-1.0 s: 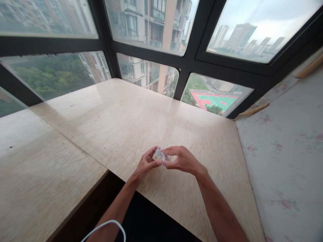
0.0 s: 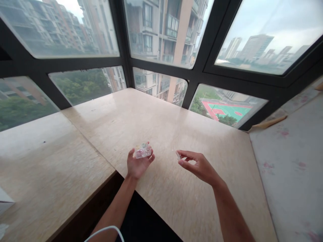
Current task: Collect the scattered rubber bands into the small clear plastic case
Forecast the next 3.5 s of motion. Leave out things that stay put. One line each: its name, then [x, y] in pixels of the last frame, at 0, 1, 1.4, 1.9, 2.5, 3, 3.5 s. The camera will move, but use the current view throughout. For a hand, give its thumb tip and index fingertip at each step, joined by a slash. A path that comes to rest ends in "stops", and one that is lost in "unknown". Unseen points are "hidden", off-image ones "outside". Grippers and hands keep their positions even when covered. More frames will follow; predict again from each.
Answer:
small clear plastic case: [142, 151] [125, 131] [134, 137] [232, 205] [254, 215] stops
clear plastic lid: [178, 155] [173, 159] [183, 158] [269, 203] [262, 197] [261, 194] [261, 194]
bunch of colored rubber bands: [142, 152] [140, 135] stops
left hand: [135, 148]/[147, 143] [134, 132]/[129, 125] [135, 139]/[137, 131] [223, 213]/[218, 186] [241, 221]/[239, 194] [243, 224]/[241, 197] [232, 215]/[238, 192]
right hand: [179, 161]/[176, 152] [176, 167]/[173, 158] [186, 166]/[183, 155] [278, 202]/[265, 198] [276, 201]/[261, 190] [293, 231]/[289, 221] [246, 222]/[243, 213]

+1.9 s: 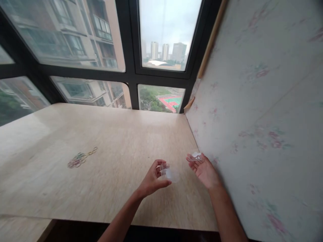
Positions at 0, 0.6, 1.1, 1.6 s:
small clear plastic case: [169, 174] [188, 170] stops
left hand: [171, 184]/[166, 165] [187, 180]/[183, 162] [191, 181]/[186, 162] [184, 179]/[183, 161]
right hand: [199, 154]/[194, 155] [201, 153]/[195, 151] [206, 166]/[206, 161] [186, 178]/[186, 173]

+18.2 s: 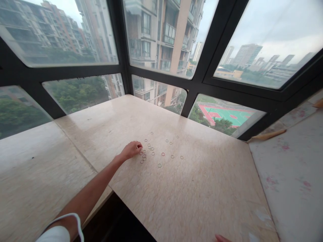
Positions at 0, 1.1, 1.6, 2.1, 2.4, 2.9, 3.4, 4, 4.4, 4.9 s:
green rubber band: hidden hidden hidden hidden [141, 149] [166, 173] [172, 177] stops
left hand: [140, 148]/[142, 150] [141, 162]/[144, 158] [140, 165]/[142, 162] [135, 165]/[137, 163] [133, 166]/[135, 163] [136, 167]/[138, 165] [140, 167]/[142, 163] [144, 150]/[146, 146] [149, 145]/[149, 146] [148, 142]/[149, 143]

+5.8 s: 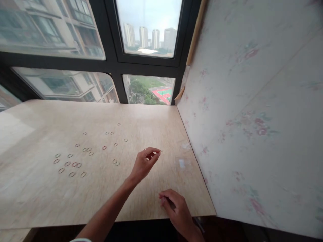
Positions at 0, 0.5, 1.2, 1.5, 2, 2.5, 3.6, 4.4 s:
yellow rubber band: [115, 161] [115, 161] [115, 161] [115, 161] [115, 161] [115, 161] [116, 161] [165, 158]
pale rubber band: [161, 151] [178, 154] hidden hidden hidden hidden hidden hidden
left hand: [159, 153]/[160, 153] [176, 156]/[179, 152] [122, 168]/[125, 166] [98, 178]/[102, 174] [114, 176]/[116, 178] outside/[66, 227] [98, 175]/[102, 173] [100, 176]/[103, 172]
right hand: [163, 199]/[159, 199] [165, 201]/[160, 201] [168, 194]/[166, 183] [149, 187]/[147, 176] [130, 166]/[130, 161] [133, 163]/[133, 159] [117, 160]/[116, 163] [163, 157]/[165, 158]

